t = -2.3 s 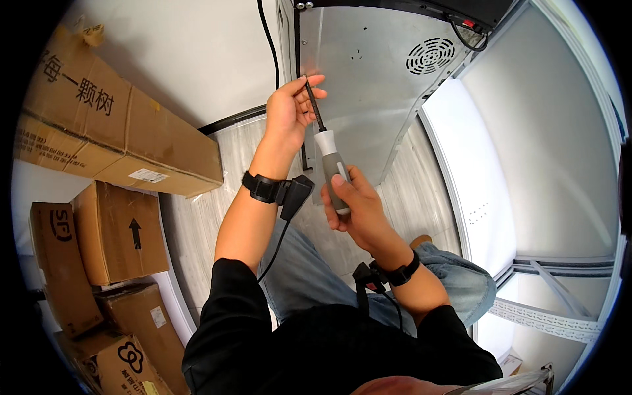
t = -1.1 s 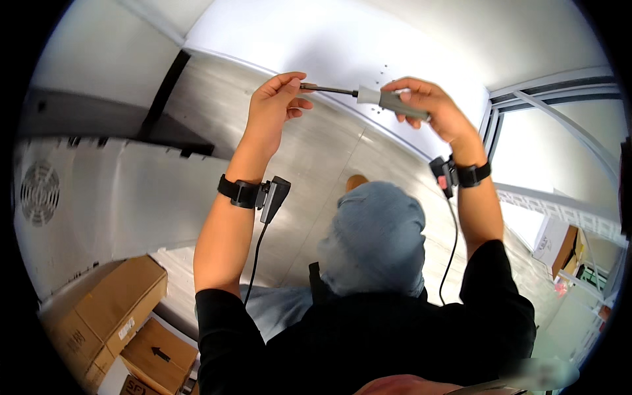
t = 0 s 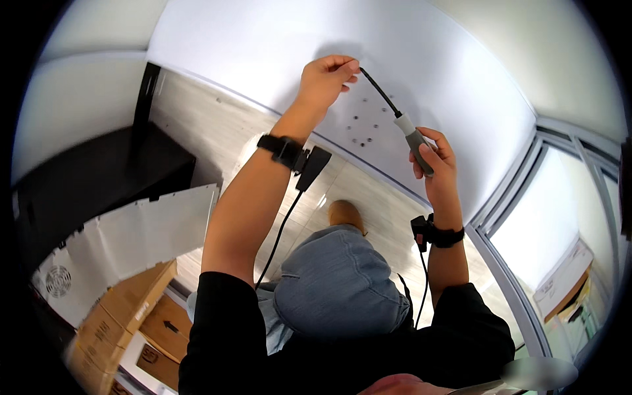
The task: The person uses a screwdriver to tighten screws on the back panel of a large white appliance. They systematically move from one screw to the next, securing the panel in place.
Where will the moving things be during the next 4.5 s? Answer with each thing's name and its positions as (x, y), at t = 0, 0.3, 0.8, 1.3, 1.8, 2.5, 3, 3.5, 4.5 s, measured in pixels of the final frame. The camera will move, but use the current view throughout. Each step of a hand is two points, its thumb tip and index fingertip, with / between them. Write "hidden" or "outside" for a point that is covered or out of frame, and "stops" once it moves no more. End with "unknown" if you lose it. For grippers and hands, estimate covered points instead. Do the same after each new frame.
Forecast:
gray and white screwdriver: (405, 124) (316, 136) (193, 243) (188, 363) (173, 335) (165, 336) (165, 337) (165, 331) (167, 331)
small metal screw: (359, 68) (248, 105) (173, 213) (158, 283) (119, 256) (115, 279) (117, 302) (115, 295) (115, 296)
left hand: (352, 64)/(354, 66) (227, 114)/(235, 110) (156, 242)/(160, 241) (156, 323)/(159, 323) (125, 306)/(126, 302) (122, 305)/(122, 301) (125, 310)/(125, 303) (137, 316)/(140, 313) (157, 331)/(145, 307)
right hand: (421, 144)/(416, 130) (341, 148)/(332, 131) (206, 249)/(189, 234) (208, 374)/(190, 368) (192, 346)/(184, 333) (182, 349)/(178, 333) (182, 350)/(179, 333) (179, 342)/(180, 329) (180, 339)/(183, 333)

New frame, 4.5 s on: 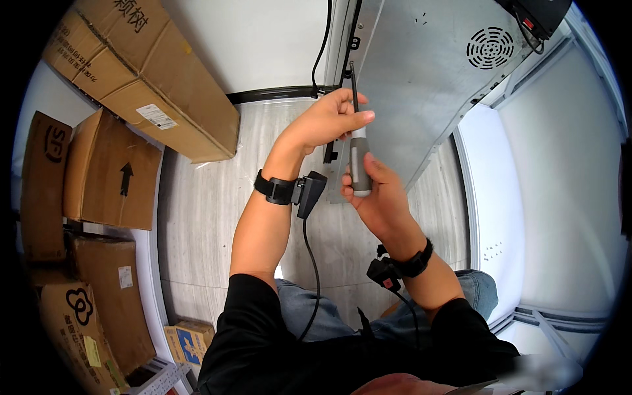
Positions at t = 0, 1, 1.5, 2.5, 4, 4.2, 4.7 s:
gray and white screwdriver: (358, 132) (360, 125) (362, 123) (483, 231) (481, 255) (472, 237) (464, 232)
left hand: (369, 119)/(363, 103) (368, 108)/(366, 96) (367, 93)/(353, 69) (478, 200)/(476, 204) (490, 214)/(488, 217) (474, 196)/(473, 199) (462, 192)/(462, 195)
right hand: (372, 152)/(352, 158) (379, 148)/(357, 156) (381, 152)/(354, 155) (487, 240)/(485, 235) (482, 261)/(480, 259) (475, 245)/(474, 242) (468, 239)/(466, 236)

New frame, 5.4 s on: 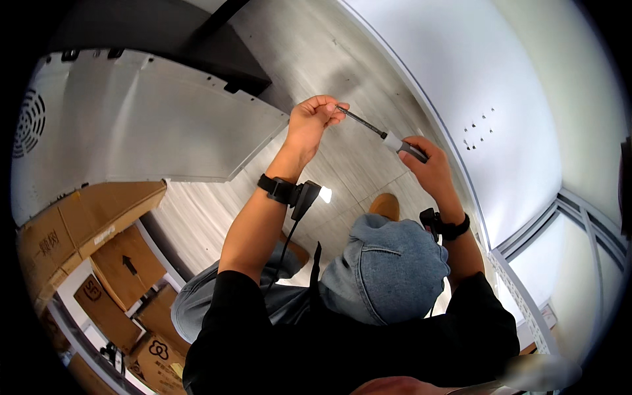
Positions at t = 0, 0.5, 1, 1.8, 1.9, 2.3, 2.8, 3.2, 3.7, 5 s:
gray and white screwdriver: (393, 142) (350, 126) (260, 74) (214, 116) (214, 115) (213, 119) (216, 112) (218, 114) (227, 120) (521, 148)
small metal screw: (337, 107) (288, 113) (201, 68) (189, 48) (191, 47) (192, 48) (182, 55) (183, 53) hidden hidden
left hand: (332, 102)/(337, 102) (281, 110)/(288, 108) (195, 70)/(205, 66) (189, 57)/(203, 48) (189, 56)/(203, 47) (190, 55)/(204, 48) (192, 56)/(206, 46) (193, 55)/(205, 46) (196, 56)/(207, 47) (426, 122)/(428, 115)
right hand: (403, 154)/(406, 144) (364, 135)/(366, 121) (296, 102)/(289, 59) (223, 163)/(240, 121) (221, 162)/(238, 121) (218, 165)/(235, 125) (221, 152)/(239, 116) (220, 146)/(236, 119) (235, 156)/(245, 127) (519, 173)/(516, 158)

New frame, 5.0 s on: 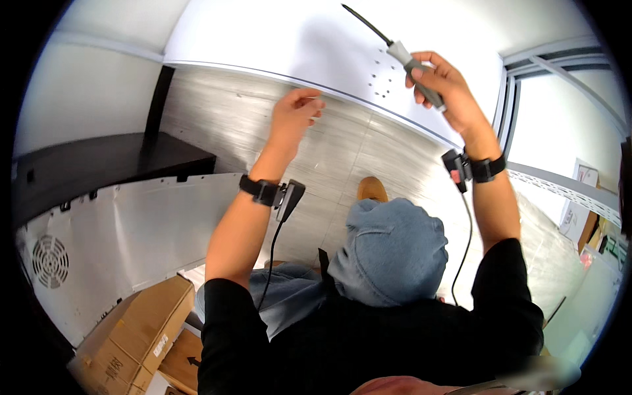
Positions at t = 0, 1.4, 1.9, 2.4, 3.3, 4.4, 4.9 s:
gray and white screwdriver: (400, 53) (299, 143) (255, 180) (247, 197) (246, 193) (247, 189) (249, 186)
small metal screw: hidden (242, 151) (239, 194) (245, 200) (224, 182) hidden hidden
left hand: (318, 102)/(319, 95) (238, 153)/(243, 150) (235, 197)/(239, 194) (241, 201)/(242, 197) (220, 181)/(220, 179) (224, 172)/(219, 179) (222, 174)/(217, 178)
right hand: (412, 74)/(406, 65) (320, 146)/(306, 136) (270, 176)/(260, 170) (257, 193)/(250, 186) (253, 199)/(256, 191) (255, 195)/(257, 191) (257, 193)/(262, 189)

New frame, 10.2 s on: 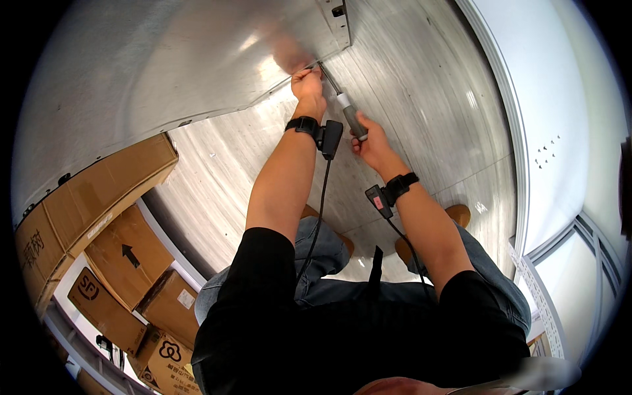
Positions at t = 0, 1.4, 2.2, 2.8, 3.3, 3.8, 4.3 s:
gray and white screwdriver: (344, 101) (374, 104) (441, 59) (433, 60) (430, 66) (430, 73) (434, 85)
small metal screw: hidden (329, 57) outside outside outside outside outside
left hand: (317, 68)/(307, 69) (315, 57)/(326, 57) outside outside outside outside outside
right hand: (358, 115)/(351, 126) (398, 116)/(390, 125) (492, 109)/(462, 106) (482, 118)/(457, 110) (468, 130)/(456, 115) (467, 141)/(458, 122) (457, 162)/(470, 134)

